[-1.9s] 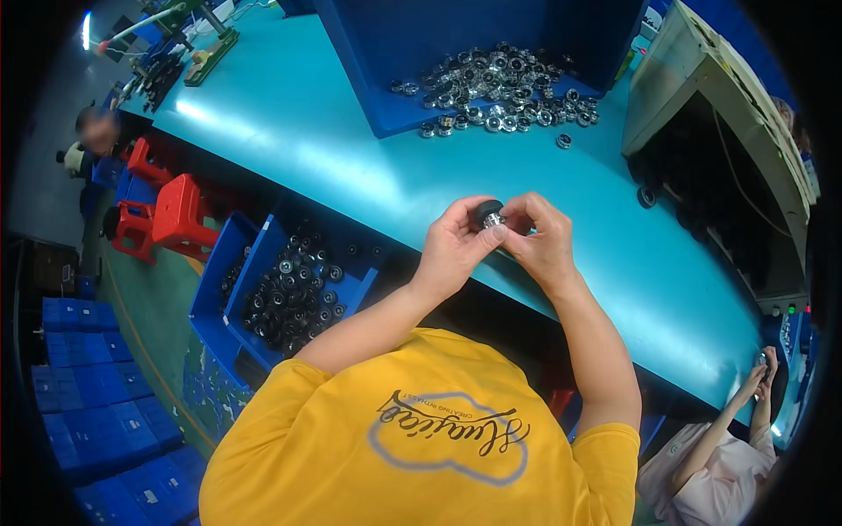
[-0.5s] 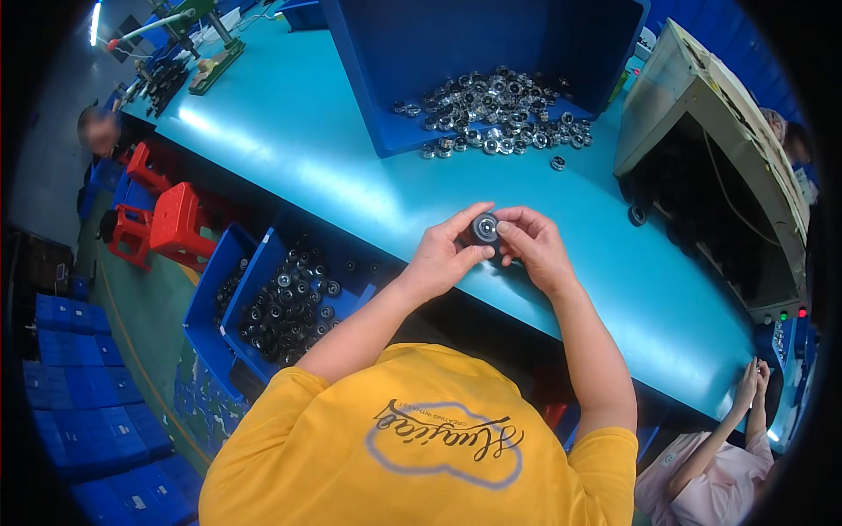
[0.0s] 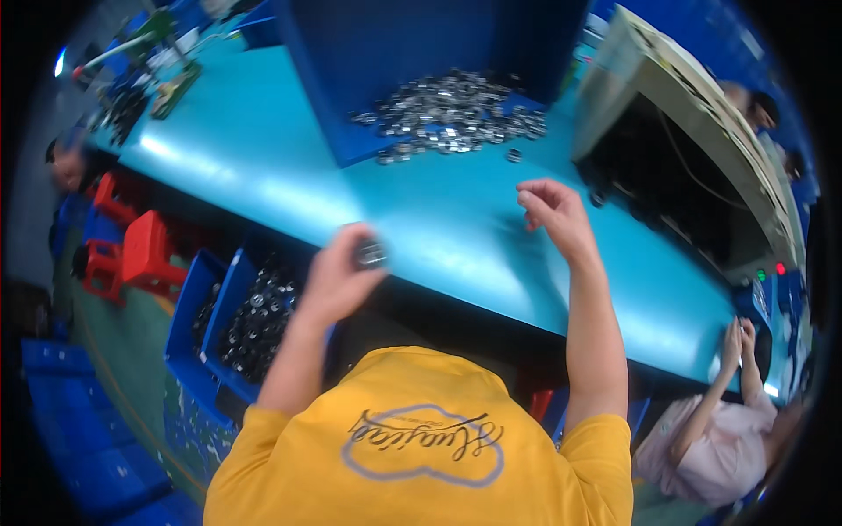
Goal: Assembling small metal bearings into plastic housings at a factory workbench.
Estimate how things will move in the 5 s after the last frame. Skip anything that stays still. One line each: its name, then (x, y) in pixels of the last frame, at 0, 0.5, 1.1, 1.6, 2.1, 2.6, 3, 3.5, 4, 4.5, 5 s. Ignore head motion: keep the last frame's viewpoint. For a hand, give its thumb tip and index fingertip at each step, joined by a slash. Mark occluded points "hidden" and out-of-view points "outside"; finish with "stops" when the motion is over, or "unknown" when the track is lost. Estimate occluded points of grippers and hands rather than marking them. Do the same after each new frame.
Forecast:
black plastic ring housing: (597, 199) (604, 199) (430, 249) (431, 254) (428, 246) (423, 237) (426, 234) (430, 233) (436, 233) (424, 233) (435, 227)
shiny metal bearing: (513, 155) (513, 155) (513, 155) (519, 158) (499, 186) (450, 235) (457, 227) (446, 238) (445, 238) (426, 234) (437, 230)
left hand: (373, 268)/(364, 233) (306, 287)/(303, 260) (432, 246)/(451, 216) (449, 277)/(447, 229) (448, 266)/(445, 225) (410, 227)/(438, 222) (407, 223)/(440, 219) (418, 225)/(441, 215) (446, 236)/(450, 219) (429, 229)/(437, 218) (445, 231)/(450, 216)
right hand: (525, 195)/(522, 191) (592, 204)/(608, 190) (486, 207)/(489, 179) (511, 163)/(516, 149) (486, 195)/(494, 179) (442, 245)/(441, 223) (453, 243)/(455, 214) (439, 249)/(452, 228) (445, 245)/(451, 228) (438, 255)/(436, 230) (445, 244)/(444, 229)

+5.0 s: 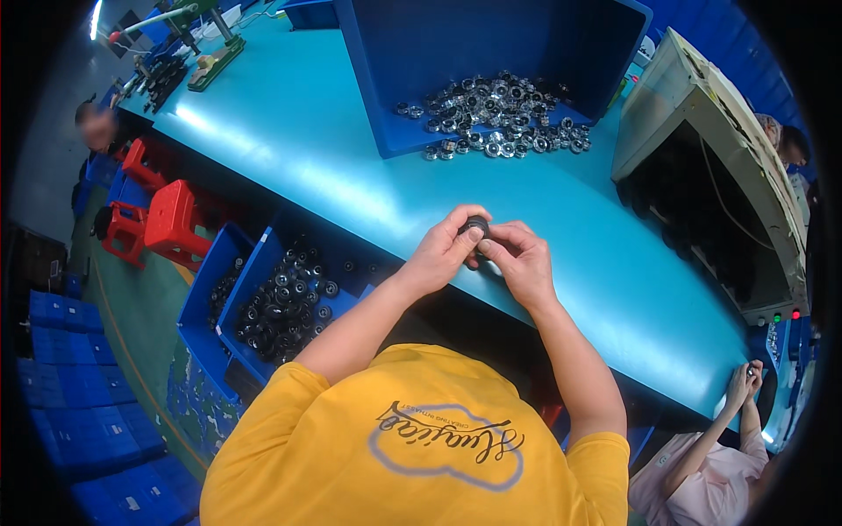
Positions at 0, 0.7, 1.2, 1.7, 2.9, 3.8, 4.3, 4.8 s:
black plastic ring housing: (475, 229) (475, 228) (489, 230) (488, 231) (294, 292) hidden hidden hidden
shiny metal bearing: (475, 231) (475, 230) (491, 229) (490, 231) (298, 292) hidden hidden hidden
black plastic ring housing: hidden hidden hidden hidden hidden (507, 240) (483, 229) (484, 219)
left hand: (483, 234)/(489, 219) (476, 223)/(486, 210) (486, 248)/(497, 208) (496, 245)/(505, 213) (281, 300)/(275, 278) (486, 231)/(515, 220) (461, 217)/(494, 212) (460, 206)/(493, 205)
right hand: (481, 247)/(482, 231) (479, 248)/(478, 232) (490, 235)/(489, 222) (503, 229)/(492, 227) (616, 223)/(621, 211) (512, 257)/(522, 241) (496, 245)/(499, 217) (512, 164)/(518, 141)

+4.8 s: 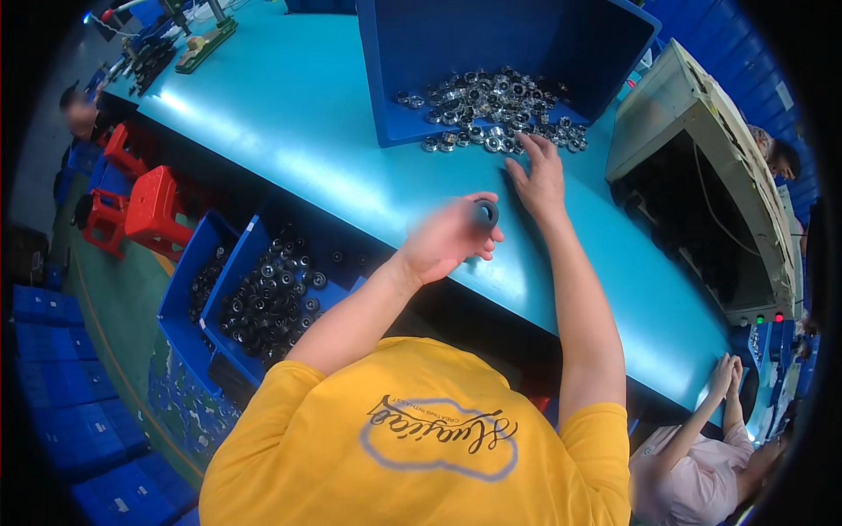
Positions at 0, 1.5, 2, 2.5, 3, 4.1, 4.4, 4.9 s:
shiny metal bearing: hidden (505, 217) (507, 223) (506, 220) (509, 223) (524, 220) stops
left hand: (461, 200)/(493, 201) (500, 249)/(494, 211) (498, 249)/(493, 208) (493, 239)/(487, 201) (495, 246)/(490, 205) (493, 225)/(494, 213) (495, 225)/(489, 226) (489, 221)/(487, 221)
right hand: (510, 160)/(517, 137) (500, 230)/(495, 211) (500, 237)/(495, 216) (499, 234)/(494, 216) (499, 233)/(495, 220) (502, 222)/(503, 225) stops

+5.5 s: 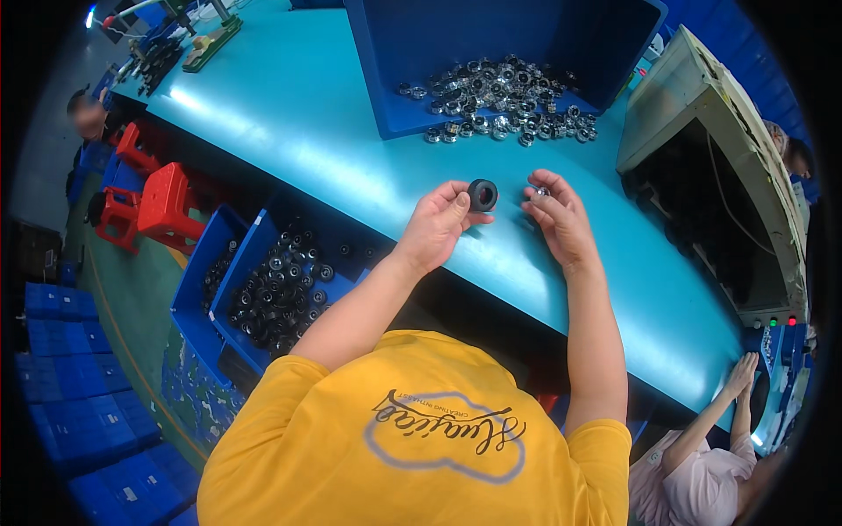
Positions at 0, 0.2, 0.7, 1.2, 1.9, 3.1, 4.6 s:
shiny metal bearing: (541, 193) (527, 195) (527, 184) (517, 194) (517, 194) (511, 200) (508, 203)
left hand: (465, 193)/(480, 190) (462, 192)/(479, 188) (459, 194)/(478, 190) (456, 191)/(477, 189) (454, 187)/(476, 187) (465, 196)/(479, 190) (480, 203)/(476, 178)
right hand: (534, 188)/(534, 174) (523, 198)/(523, 179) (530, 191)/(526, 174) (518, 207)/(516, 181) (518, 205)/(514, 181) (505, 217)/(508, 190) (504, 217)/(503, 191)

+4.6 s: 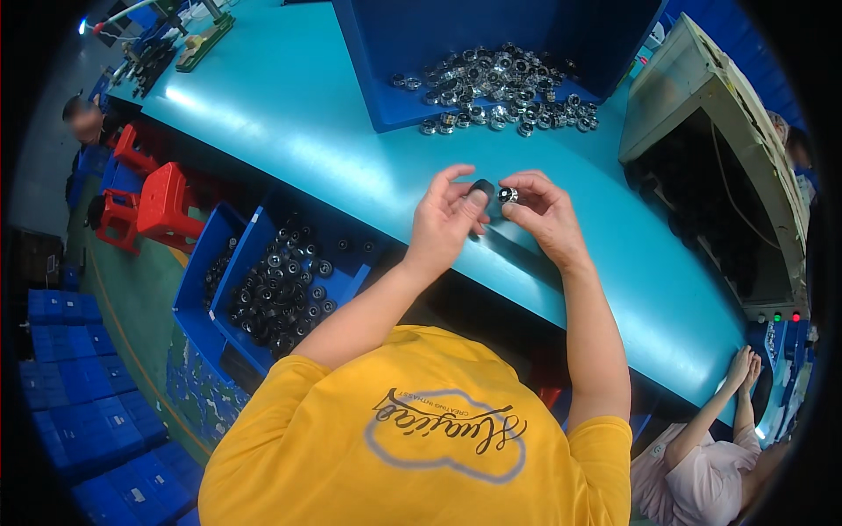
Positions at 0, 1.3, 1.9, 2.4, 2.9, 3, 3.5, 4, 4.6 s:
shiny metal bearing: (508, 196) (469, 188) (476, 196) (476, 197) (474, 193) (475, 193) (471, 193) (473, 195) (478, 200)
left hand: (479, 196)/(474, 170) (466, 183)/(482, 178) (480, 194)/(487, 185) (480, 195)/(489, 183) (482, 190)/(485, 176) (481, 191)/(488, 176) (474, 189)/(482, 175) (480, 196)/(486, 179) (484, 216)/(487, 173)
right hand: (504, 210)/(503, 183) (481, 211)/(491, 176) (485, 206)/(486, 189) (489, 205)/(490, 190) (489, 206)/(486, 191) (492, 202)/(487, 189) (485, 204)/(483, 195) stops

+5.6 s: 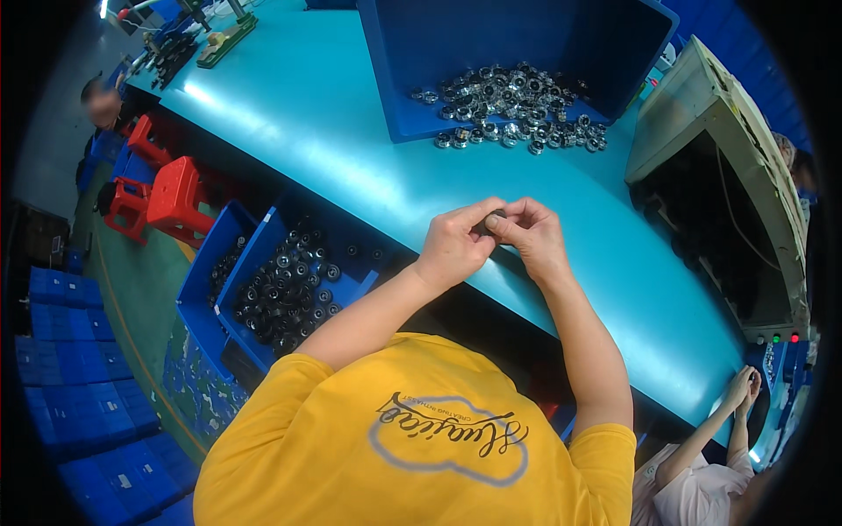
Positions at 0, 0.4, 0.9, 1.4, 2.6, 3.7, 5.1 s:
black plastic ring housing: hidden hidden hidden hidden (559, 216) (512, 220) (483, 204)
left hand: (493, 232)/(505, 203) (501, 234)/(504, 202) (493, 216)/(502, 195) (492, 240)/(498, 198) (512, 247)/(522, 209) (508, 233)/(512, 204) (459, 183)/(497, 190)
right hand: (492, 221)/(501, 217) (510, 208)/(497, 211) (508, 209)/(499, 213) (507, 209)/(498, 211) (553, 239)/(567, 200) (512, 241)/(515, 205) (529, 153)/(534, 133)

